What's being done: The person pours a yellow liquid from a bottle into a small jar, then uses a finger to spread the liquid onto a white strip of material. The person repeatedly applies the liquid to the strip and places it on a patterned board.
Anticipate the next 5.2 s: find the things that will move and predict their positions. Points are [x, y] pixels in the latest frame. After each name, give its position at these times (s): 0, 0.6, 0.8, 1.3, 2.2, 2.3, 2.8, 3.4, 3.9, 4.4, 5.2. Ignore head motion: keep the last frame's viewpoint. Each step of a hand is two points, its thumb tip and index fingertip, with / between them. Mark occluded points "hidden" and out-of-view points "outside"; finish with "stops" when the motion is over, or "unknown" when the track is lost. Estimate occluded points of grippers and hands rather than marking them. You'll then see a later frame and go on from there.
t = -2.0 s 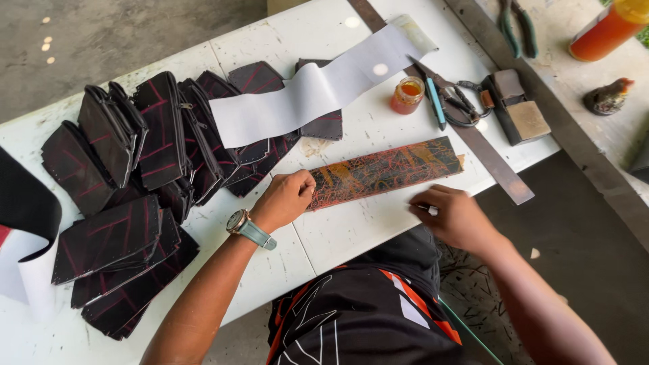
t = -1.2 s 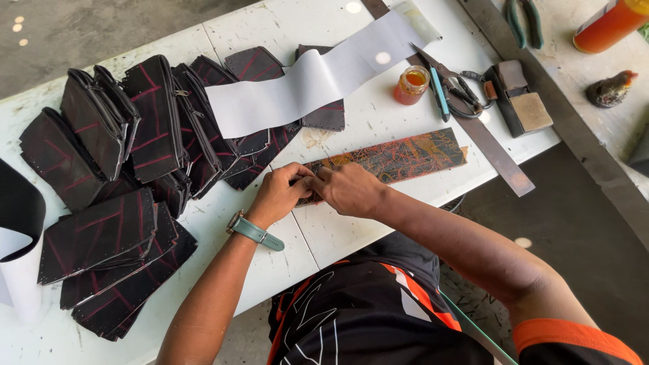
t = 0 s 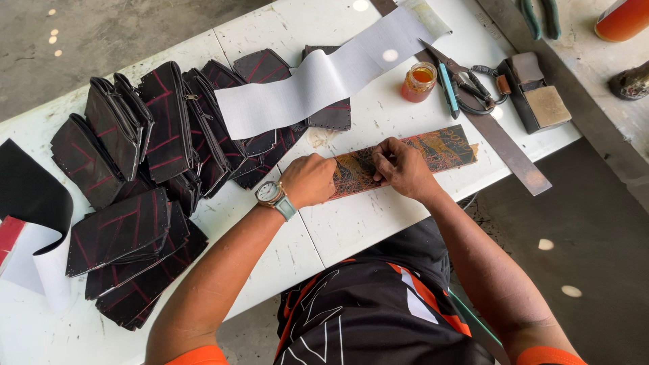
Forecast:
long white fabric strip: [314, 84] [314, 84] [314, 84] [314, 84] [314, 84] [314, 84] [314, 84] [314, 84] [321, 88] [302, 80] [367, 175]
left hand: [326, 180]/[321, 180] [310, 167]/[311, 170] [314, 178]/[315, 182] [316, 183]/[317, 182] [320, 181]/[318, 184] [328, 177]/[330, 179] [397, 212]/[397, 212] [350, 150]/[332, 110] [301, 82]/[292, 80] [304, 84]/[291, 75] [291, 193]/[291, 180]
right hand: [375, 155]/[376, 158] [333, 190]/[334, 185] [332, 192]/[334, 188] [331, 188]/[334, 181] [357, 167]/[357, 171] [354, 174]/[354, 178] [411, 212]/[412, 206] [501, 267]/[507, 239] [534, 240]/[527, 229] [459, 174]/[477, 146] [456, 140]/[466, 134]

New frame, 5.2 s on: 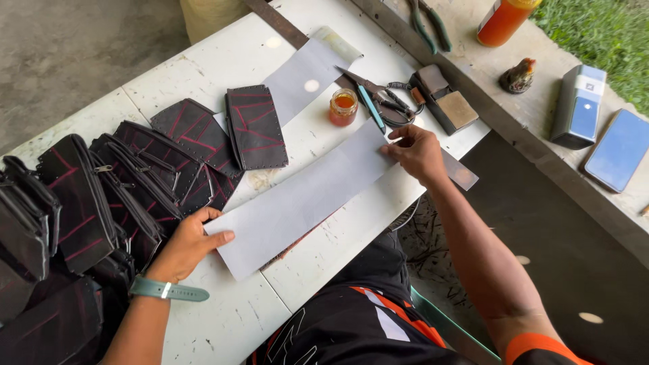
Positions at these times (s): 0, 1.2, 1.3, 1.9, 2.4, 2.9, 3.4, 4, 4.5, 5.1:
long white fabric strip: [307, 199] [303, 181] [303, 179] [307, 181] [314, 186] [316, 184] [313, 193] [312, 193] [306, 188] [306, 185]
left hand: [233, 234]/[231, 219] [317, 229]/[316, 197] [318, 228]/[314, 194] [294, 206]/[287, 172] [296, 248]/[278, 198] [319, 237]/[317, 201] [300, 225]/[309, 206] [297, 225]/[305, 209] [300, 221]/[308, 203] [295, 218]/[306, 202]
right hand: [383, 147]/[391, 139] [368, 103]/[343, 102] [374, 109]/[347, 98] [413, 172]/[404, 138] [409, 187]/[404, 146] [402, 188]/[396, 145] [378, 237]/[355, 180] [384, 221]/[376, 200] [371, 104]/[350, 101] [392, 130]/[364, 110]

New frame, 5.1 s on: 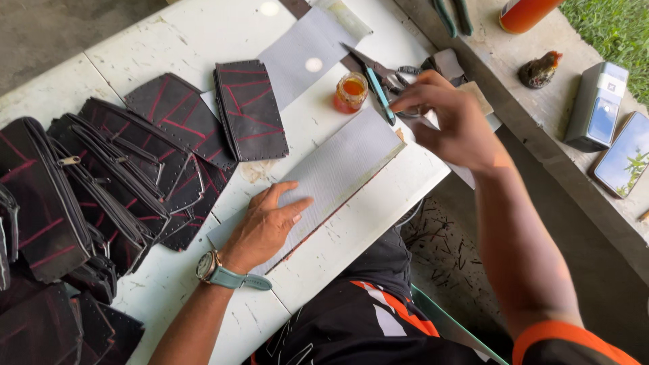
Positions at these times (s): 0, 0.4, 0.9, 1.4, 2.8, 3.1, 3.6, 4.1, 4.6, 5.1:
long white fabric strip: [314, 186] [316, 191] [320, 190] [319, 192] [319, 200] [315, 194] [316, 190] [319, 195] [319, 193] [314, 189]
left hand: [298, 218]/[311, 201] [296, 224]/[308, 204] [287, 223]/[303, 203] [289, 227]/[301, 205] [288, 230]/[300, 206] [292, 228]/[302, 204] [290, 224]/[301, 197] [291, 226]/[302, 202] [284, 226]/[296, 205] [282, 226]/[298, 201]
right hand: [415, 130]/[388, 106] [382, 239]/[368, 177] [334, 304]/[296, 240] [333, 292]/[295, 254] [419, 197]/[396, 161] [405, 118]/[379, 94] [381, 92]/[356, 83] [426, 201]/[407, 139] [382, 250]/[353, 187] [328, 280]/[286, 226]

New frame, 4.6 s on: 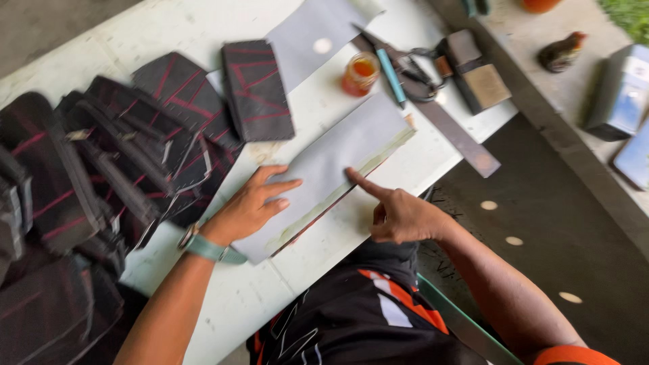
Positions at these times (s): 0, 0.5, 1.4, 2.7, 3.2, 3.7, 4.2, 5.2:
right hand: [382, 231]/[355, 168] [328, 257]/[288, 205] [421, 177]/[405, 133] [435, 175]/[415, 125] [408, 102]/[385, 30] [432, 169]/[413, 122] [349, 256]/[314, 205] [396, 190]/[374, 139]

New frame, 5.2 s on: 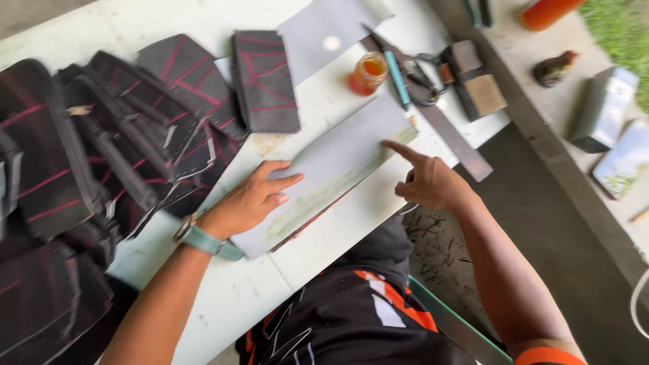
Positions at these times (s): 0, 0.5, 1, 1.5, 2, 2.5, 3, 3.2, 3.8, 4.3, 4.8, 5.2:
right hand: [400, 188]/[381, 136] [437, 177]/[421, 134] [386, 198]/[358, 166] [391, 72]/[367, 67] [446, 129]/[439, 79] [417, 175]/[401, 125] [322, 272]/[274, 216] [371, 215]/[353, 159] [402, 189]/[385, 151] [422, 160]/[411, 125] [414, 161]/[409, 114] [327, 246]/[288, 202]

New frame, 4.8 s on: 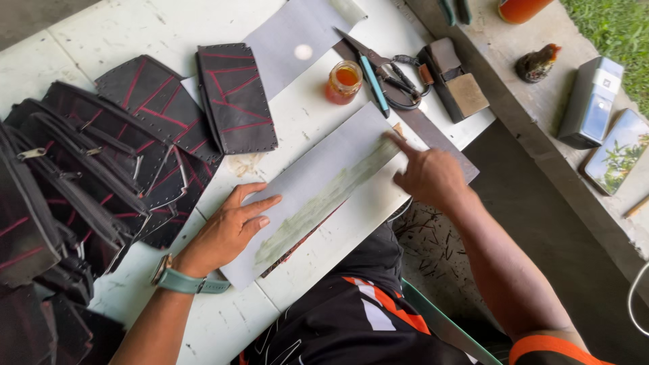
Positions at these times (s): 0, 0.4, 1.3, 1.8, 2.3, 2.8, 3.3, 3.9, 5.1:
long white fabric strip: [311, 191] [302, 188] [310, 189] [312, 207] [310, 204] [311, 204] [305, 194] [306, 207] [305, 207]
left hand: [266, 220]/[279, 199] [259, 219]/[271, 200] [261, 219]/[252, 197] [271, 228]/[264, 198] [269, 210]/[260, 192] [268, 211]/[257, 189] [264, 207]/[253, 185] [264, 218]/[259, 195] [270, 220]/[270, 196]
right hand: [398, 174]/[389, 126] [313, 274]/[267, 232] [418, 171]/[407, 129] [370, 78]/[341, 70] [393, 82]/[361, 86] [407, 182]/[386, 123] [316, 298]/[262, 244] [404, 176]/[385, 123] [376, 202]/[341, 148]

